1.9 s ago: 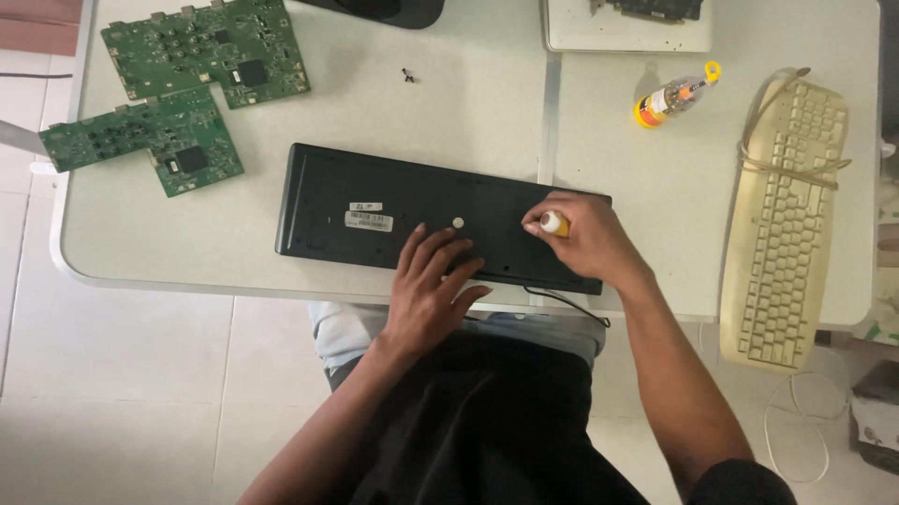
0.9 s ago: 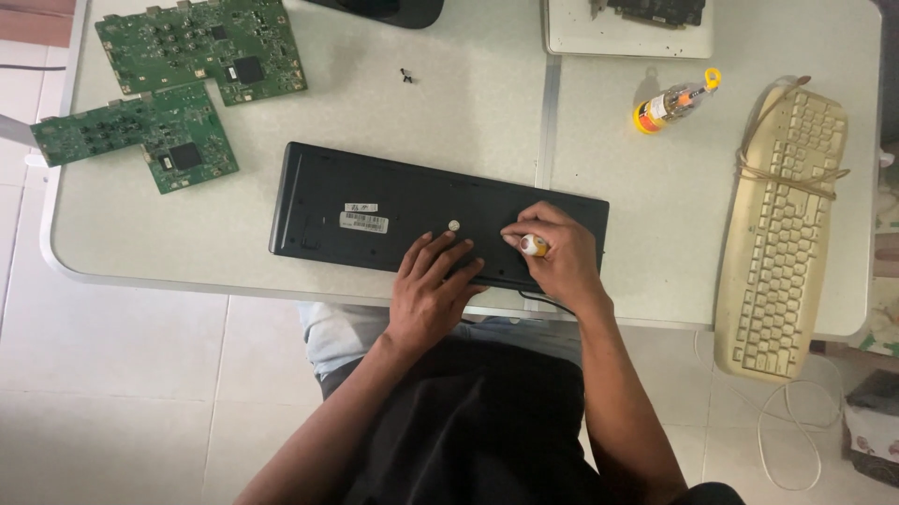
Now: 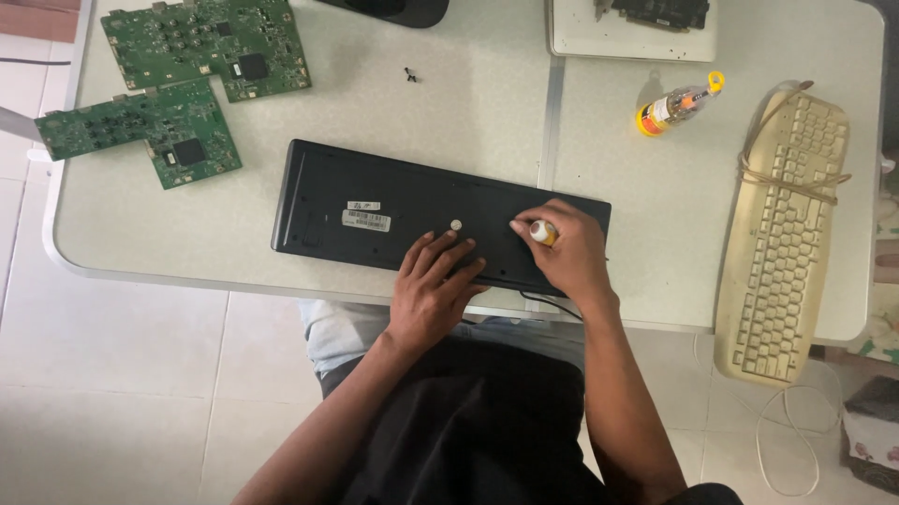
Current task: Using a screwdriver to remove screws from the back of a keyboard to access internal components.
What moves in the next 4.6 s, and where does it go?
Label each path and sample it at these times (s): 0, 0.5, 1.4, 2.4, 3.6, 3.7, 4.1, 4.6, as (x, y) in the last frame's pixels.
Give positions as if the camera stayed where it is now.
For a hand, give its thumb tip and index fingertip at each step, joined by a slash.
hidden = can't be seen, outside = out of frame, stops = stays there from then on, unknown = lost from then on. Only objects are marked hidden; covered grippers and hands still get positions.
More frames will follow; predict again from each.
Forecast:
black keyboard: (441, 219) (441, 219) (441, 219) (441, 219) (452, 223) (464, 224) stops
yellow and white screwdriver: (545, 233) (444, 92) (554, 279) (548, 280) (610, 144) (662, 186) (641, 261) (628, 258)
left hand: (492, 282)/(485, 263) (487, 280)/(482, 262) (493, 282)/(485, 263) (493, 283)/(485, 262) (499, 285)/(492, 259) (508, 296)/(498, 257) (575, 301)/(586, 261) (572, 296)/(584, 265)
right hand: (513, 227)/(513, 220) (422, 89)/(422, 71) (519, 267)/(518, 262) (509, 268)/(513, 256) (571, 146)/(578, 138) (623, 183)/(627, 178) (602, 255)/(609, 248) (598, 253)/(600, 248)

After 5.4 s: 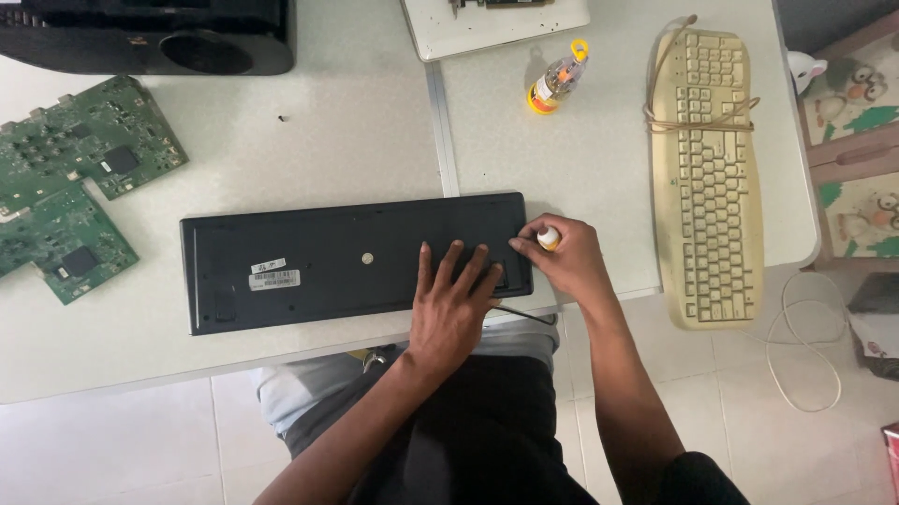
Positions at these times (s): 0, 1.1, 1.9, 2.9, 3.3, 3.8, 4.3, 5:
yellow and white screwdriver: (549, 240) (580, 261) (578, 274) (496, 311) (578, 321) (566, 290) (576, 278) (597, 279)
small dark screw: (281, 118) (281, 118) (332, 133) (437, 290) hidden hidden hidden hidden
left hand: (499, 299)/(498, 267) (283, 145)/(275, 131) (334, 135)/(337, 136) (437, 286)/(423, 274) (492, 300)/(482, 285) (513, 300)/(519, 264) (515, 300)/(519, 265) (520, 297)/(527, 266)
right hand: (513, 244)/(518, 238) (545, 256)/(554, 251) (543, 262)/(545, 263) (434, 301)/(435, 295) (545, 305)/(539, 306) (537, 284)/(536, 282) (539, 277)/(540, 273) (663, 254)/(618, 275)

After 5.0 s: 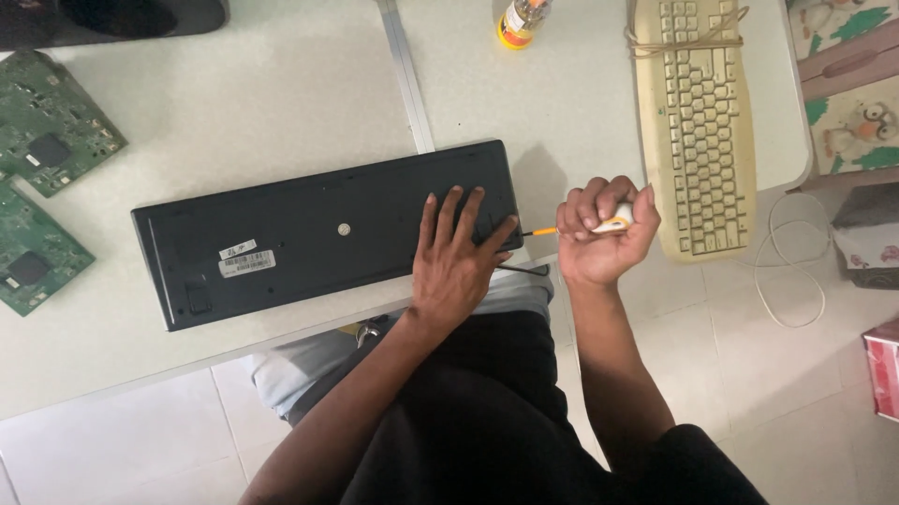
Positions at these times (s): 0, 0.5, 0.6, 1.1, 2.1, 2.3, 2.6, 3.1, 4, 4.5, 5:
yellow and white screwdriver: (587, 224) (580, 224) (573, 223) (562, 236) (555, 236) (553, 233) (544, 236) (554, 191) (556, 189) (559, 185) (540, 227)
right hand: (654, 190)/(609, 218) (630, 192)/(587, 220) (612, 208)/(577, 219) (560, 240)/(557, 227) (532, 247)/(574, 226) (543, 248)/(556, 217) (535, 244)/(555, 228) (548, 198)/(559, 178) (552, 196)/(563, 178) (556, 194)/(562, 177) (549, 246)/(535, 234)

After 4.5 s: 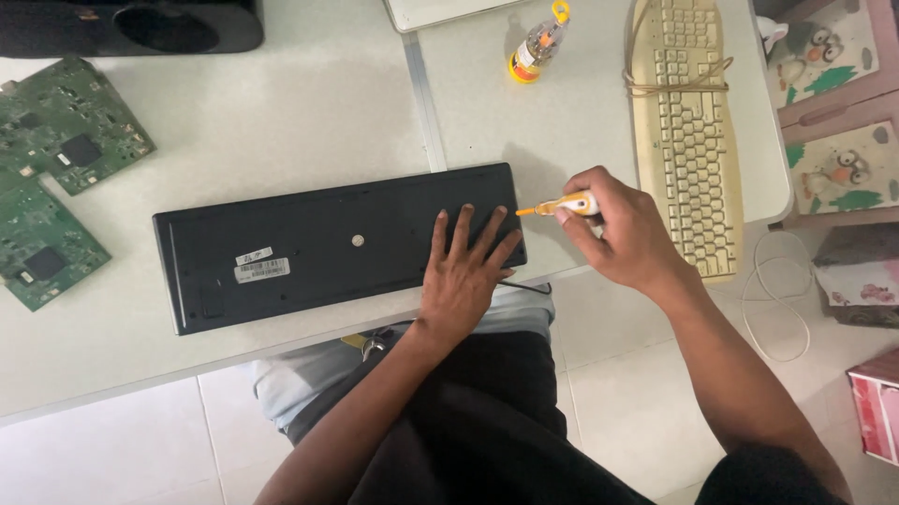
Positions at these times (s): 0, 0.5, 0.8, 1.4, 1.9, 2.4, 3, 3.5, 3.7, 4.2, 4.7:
yellow and white screwdriver: (566, 205) (547, 243) (563, 226) (535, 201) (535, 199) (541, 197) (548, 190) (472, 214) (475, 212) (471, 211) (431, 213)
left hand: (510, 270)/(515, 231) (508, 271)/(515, 227) (509, 272)/(515, 227) (510, 273)/(513, 234) (510, 272)/(513, 233) (508, 272)/(512, 233) (498, 274)/(491, 235) (399, 240)/(394, 222) (399, 240)/(403, 228) (401, 241)/(407, 230) (397, 235)/(406, 218)
right hand: (563, 213)/(569, 197) (556, 261)/(542, 250) (557, 238)/(558, 217) (531, 202)/(552, 191) (531, 210)/(532, 188) (526, 191)/(570, 185) (539, 196)/(550, 174) (467, 208)/(479, 204) (476, 202)/(485, 199) (471, 201)/(482, 199) (406, 221)/(439, 205)

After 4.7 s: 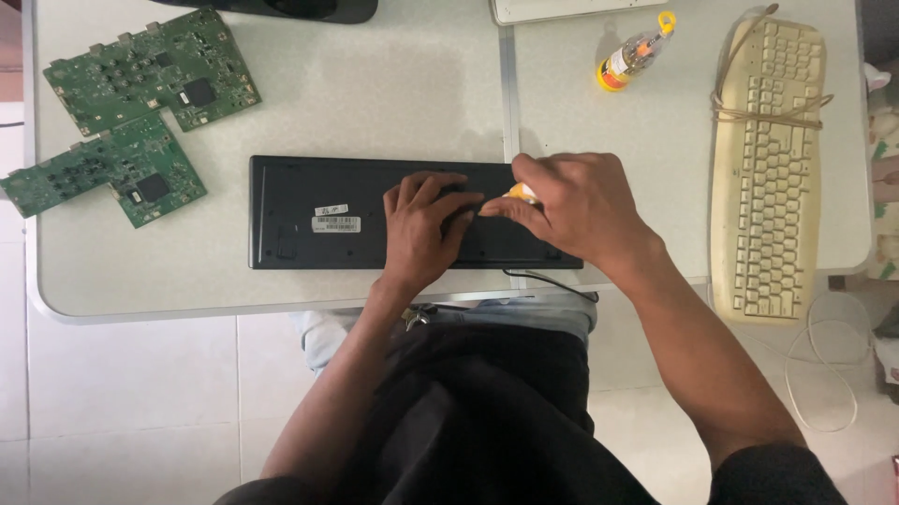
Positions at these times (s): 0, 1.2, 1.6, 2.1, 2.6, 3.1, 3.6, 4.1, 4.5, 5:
yellow and white screwdriver: (517, 194) (503, 191) (514, 196) (503, 196) (501, 193) (545, 230) (536, 235) (497, 243) (498, 250) (504, 254)
left hand: (469, 214)/(481, 199) (470, 240)/(477, 192) (469, 241)/(461, 181) (467, 244)/(460, 181) (467, 242)/(461, 181) (471, 260)/(463, 182) stops
right hand: (492, 197)/(524, 188) (487, 211)/(508, 180) (509, 220)/(518, 184) (474, 214)/(504, 181) (474, 206)/(519, 181) (536, 220)/(551, 222) (525, 227)/(541, 228) (490, 253)/(490, 234) (483, 267)/(512, 238) (502, 271)/(513, 249)

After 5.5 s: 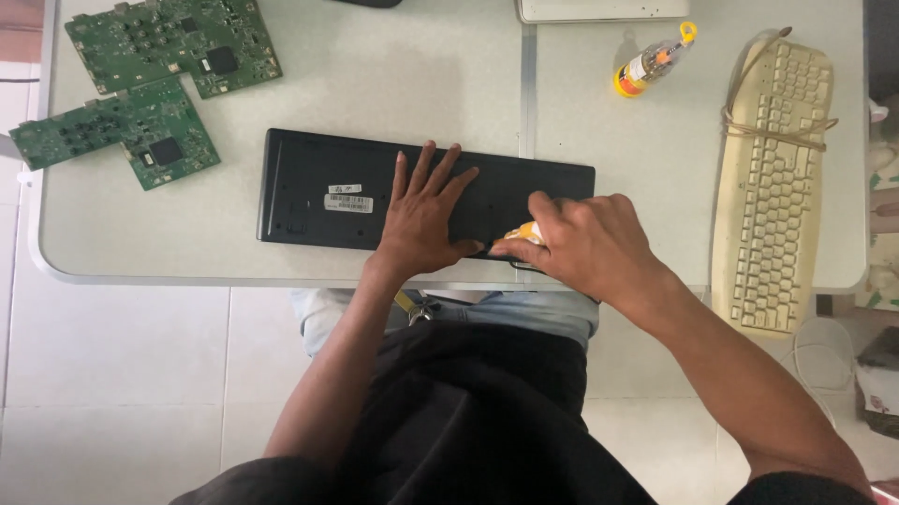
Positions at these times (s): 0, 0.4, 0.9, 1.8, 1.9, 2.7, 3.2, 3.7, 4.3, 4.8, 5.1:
black keyboard: (427, 196) (427, 196) (427, 196) (435, 199) (435, 200) (533, 191) (539, 185) stops
yellow and white screwdriver: (525, 234) (521, 234) (515, 234) (463, 153) (445, 148) (541, 184) (538, 193) (528, 194) (505, 205) (503, 210) (513, 206)
left hand: (480, 249)/(477, 172) (479, 250)/(476, 171) (479, 248)/(476, 171) (361, 215)/(301, 171) (379, 230)/(310, 172) (487, 247)/(438, 170) (497, 242)/(444, 165) (495, 242)/(445, 165) (491, 251)/(467, 175) (483, 242)/(482, 181) (483, 243)/(482, 181)
right hand: (504, 252)/(546, 223) (498, 249)/(539, 224) (505, 254)/(523, 229) (449, 156)/(476, 143) (430, 146)/(454, 139) (533, 177)/(558, 163) (524, 191)/(545, 176) (513, 194)/(534, 178) (488, 212)/(496, 188) (496, 222)/(496, 201) (497, 216)/(519, 190)

